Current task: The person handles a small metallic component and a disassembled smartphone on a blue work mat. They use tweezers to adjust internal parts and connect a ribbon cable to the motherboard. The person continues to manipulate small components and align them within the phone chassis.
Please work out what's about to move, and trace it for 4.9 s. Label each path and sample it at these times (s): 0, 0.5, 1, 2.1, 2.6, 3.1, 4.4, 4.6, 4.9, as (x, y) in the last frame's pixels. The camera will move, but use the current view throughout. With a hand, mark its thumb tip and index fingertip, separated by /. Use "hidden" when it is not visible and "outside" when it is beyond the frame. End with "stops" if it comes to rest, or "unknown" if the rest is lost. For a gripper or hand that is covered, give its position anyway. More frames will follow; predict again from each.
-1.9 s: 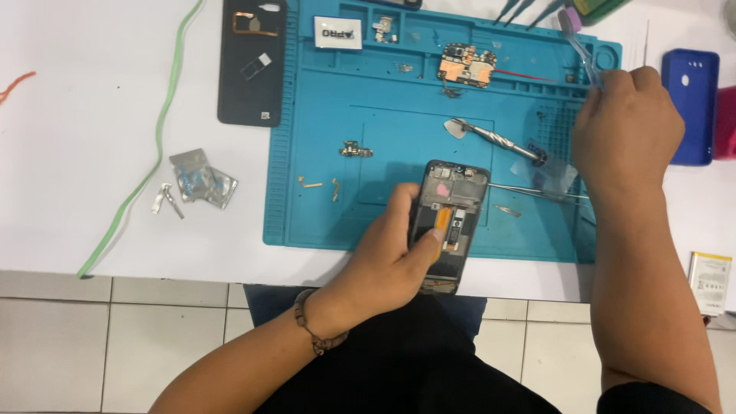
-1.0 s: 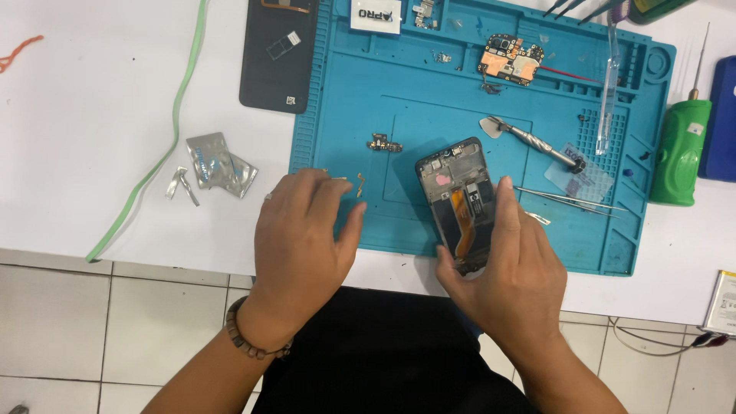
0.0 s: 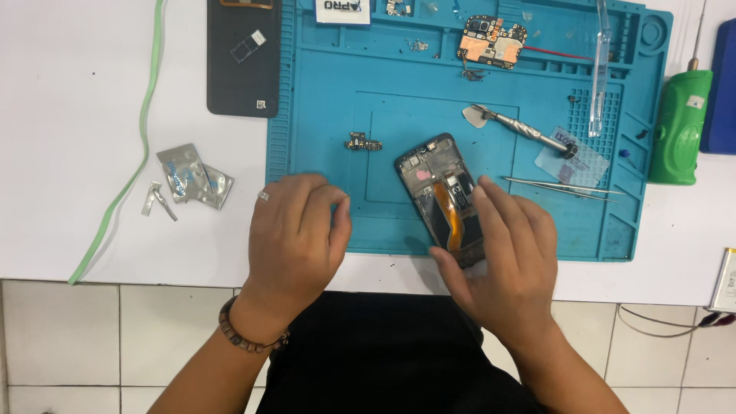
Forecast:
small orange flex cable: (370, 211) (410, 247) (412, 250) hidden hidden hidden hidden hidden hidden
left hand: (340, 198)/(339, 202) (403, 258)/(401, 249) (414, 256)/(404, 242) (415, 251)/(415, 245) (412, 246)/(412, 244) (404, 239)/(410, 239) (412, 240)/(412, 238) (408, 239)/(409, 237) (404, 238)/(407, 235)
right hand: (435, 245)/(478, 194) (421, 247)/(412, 253) (424, 255)/(419, 246) (427, 257)/(423, 246) (423, 254)/(422, 246) (421, 253)/(418, 245) (424, 251)/(420, 241) (421, 251)/(418, 239) (418, 252)/(414, 240)

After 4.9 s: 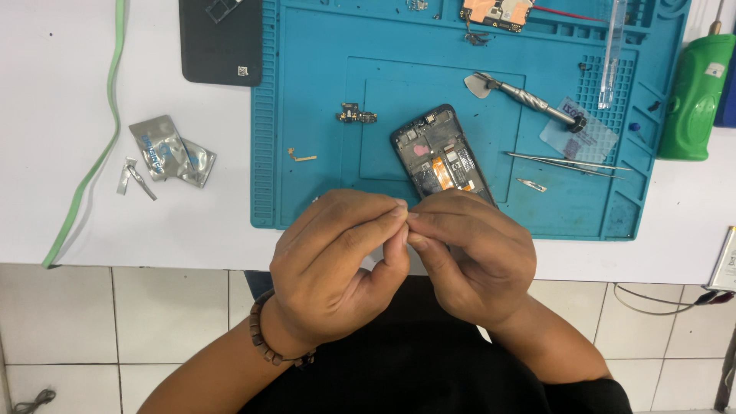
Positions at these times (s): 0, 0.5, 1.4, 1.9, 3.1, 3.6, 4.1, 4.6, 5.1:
small orange flex cable: hidden hidden hidden (422, 219) (415, 222) (421, 211) (422, 204) stops
left hand: (401, 220)/(404, 217) (403, 219)/(407, 216) (415, 249)/(404, 218) (408, 220)/(402, 230) (415, 236)/(406, 243) (418, 223)/(412, 234) (422, 215)/(413, 229) stops
right hand: (416, 235)/(411, 223) (421, 231)/(414, 222) (432, 231)/(431, 227) (434, 210)/(430, 214) (453, 260)/(540, 247) (464, 256)/(515, 242) (462, 255)/(509, 243) (464, 218)/(471, 292) (461, 220)/(479, 289)

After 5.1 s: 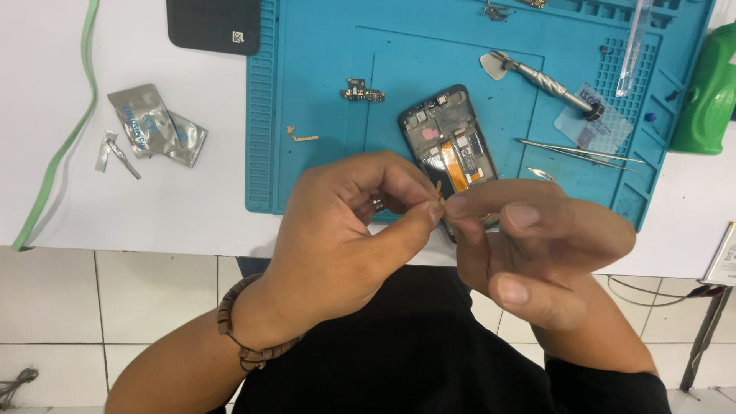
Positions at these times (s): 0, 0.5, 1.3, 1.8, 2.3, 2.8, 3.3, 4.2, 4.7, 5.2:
small orange flex cable: (439, 194) (435, 192) (438, 199) (456, 224) (482, 201) (449, 216) (451, 222) (452, 223) (456, 231) (456, 227)
left hand: (437, 209)/(430, 217) (436, 206)/(425, 218) (434, 208)/(425, 218) (443, 234)/(441, 238) (435, 216)/(443, 183) (444, 216)/(442, 212) (439, 226)/(446, 221) (438, 226)/(440, 221) (438, 234)/(446, 230) (442, 234)/(447, 224)
right hand: (478, 212)/(504, 290) (490, 192)/(560, 274) (640, 165)/(629, 119) (470, 224)/(460, 209) (508, 187)/(496, 196) (461, 214)/(450, 216) (457, 227)/(463, 219) (469, 227)/(545, 276) (462, 221)/(533, 299) (465, 223)/(537, 280)

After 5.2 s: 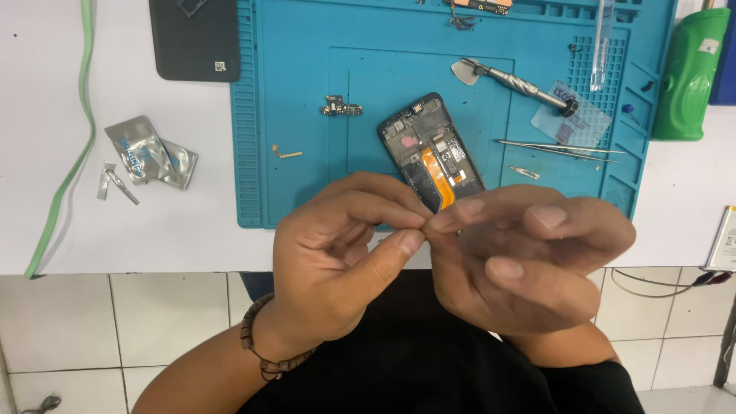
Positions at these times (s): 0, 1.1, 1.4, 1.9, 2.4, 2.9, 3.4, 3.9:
small orange flex cable: (425, 227) (430, 219) (428, 218) (419, 215) (420, 219) (415, 216) (411, 210) (403, 206)
left hand: (414, 234)/(416, 224) (420, 233)/(420, 223) (420, 231)/(417, 222) (411, 227)/(411, 218) (413, 234)/(411, 220) (412, 228)/(411, 221) (406, 223)/(406, 215) (395, 214)/(395, 218)
right hand: (437, 222)/(499, 271) (437, 214)/(491, 286) (436, 212)/(502, 284) (435, 210)/(494, 273) (428, 223)/(510, 281) (429, 216)/(492, 284) (424, 210)/(473, 273) (418, 209)/(481, 294)

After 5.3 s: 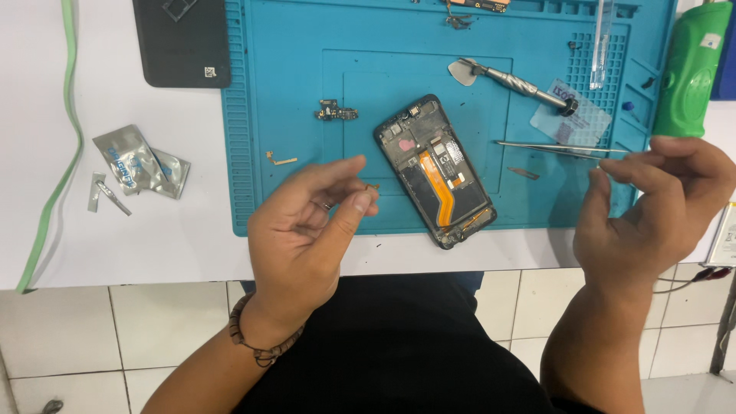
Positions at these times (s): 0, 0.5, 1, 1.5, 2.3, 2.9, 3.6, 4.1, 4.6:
disassembled smartphone chassis: (435, 170) (435, 170) (435, 170) (435, 172) (448, 202) (444, 204) (438, 206) (451, 214) (451, 224)
small orange flex cable: (371, 187) (367, 192) hidden hidden (404, 226) (392, 228) hidden hidden hidden
left hand: (364, 196)/(359, 161) (357, 198)/(359, 190) (364, 198)/(367, 194) (378, 203)/(380, 198) (394, 233)/(380, 203) (383, 239)/(378, 207) (389, 229)/(378, 212) (398, 241)/(386, 232) (403, 245)/(392, 231)
right hand: (615, 170)/(616, 170) (587, 161)/(612, 174) (464, 214)/(509, 164) (417, 209)/(485, 134) (419, 267)/(519, 178) (415, 271)/(517, 183) (439, 249)/(499, 182) (427, 229)/(472, 195) (425, 229)/(478, 203)

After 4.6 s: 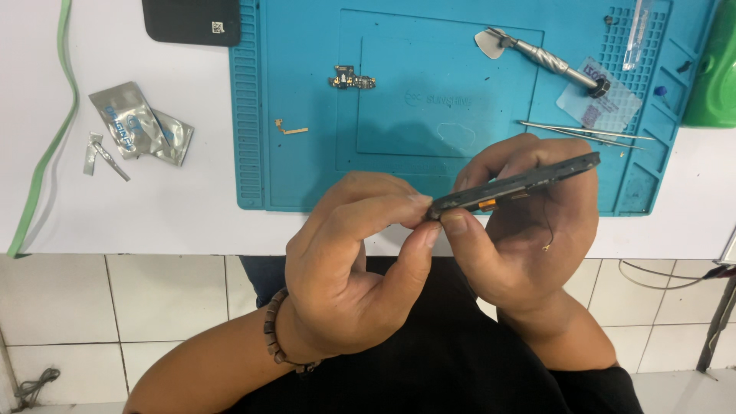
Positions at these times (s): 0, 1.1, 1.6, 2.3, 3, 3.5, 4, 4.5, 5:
disassembled smartphone chassis: (512, 187) (505, 185) (506, 181) (512, 183) (492, 179) (499, 177) (486, 185) (479, 192) (482, 190)
left hand: (427, 222)/(417, 206) (418, 219)/(414, 202) (422, 210)/(414, 200) (431, 220)/(425, 204) (420, 210)/(412, 204) (423, 199)/(420, 193) (418, 201)/(411, 197) (412, 205)/(406, 194) (416, 209)/(406, 200)
right hand: (450, 206)/(509, 181) (442, 208)/(504, 184) (451, 199)/(494, 173) (445, 204)/(495, 180) (439, 199)/(496, 174) (441, 196)/(506, 166) (436, 198)/(489, 168) (449, 202)/(485, 150) (444, 201)/(481, 147)

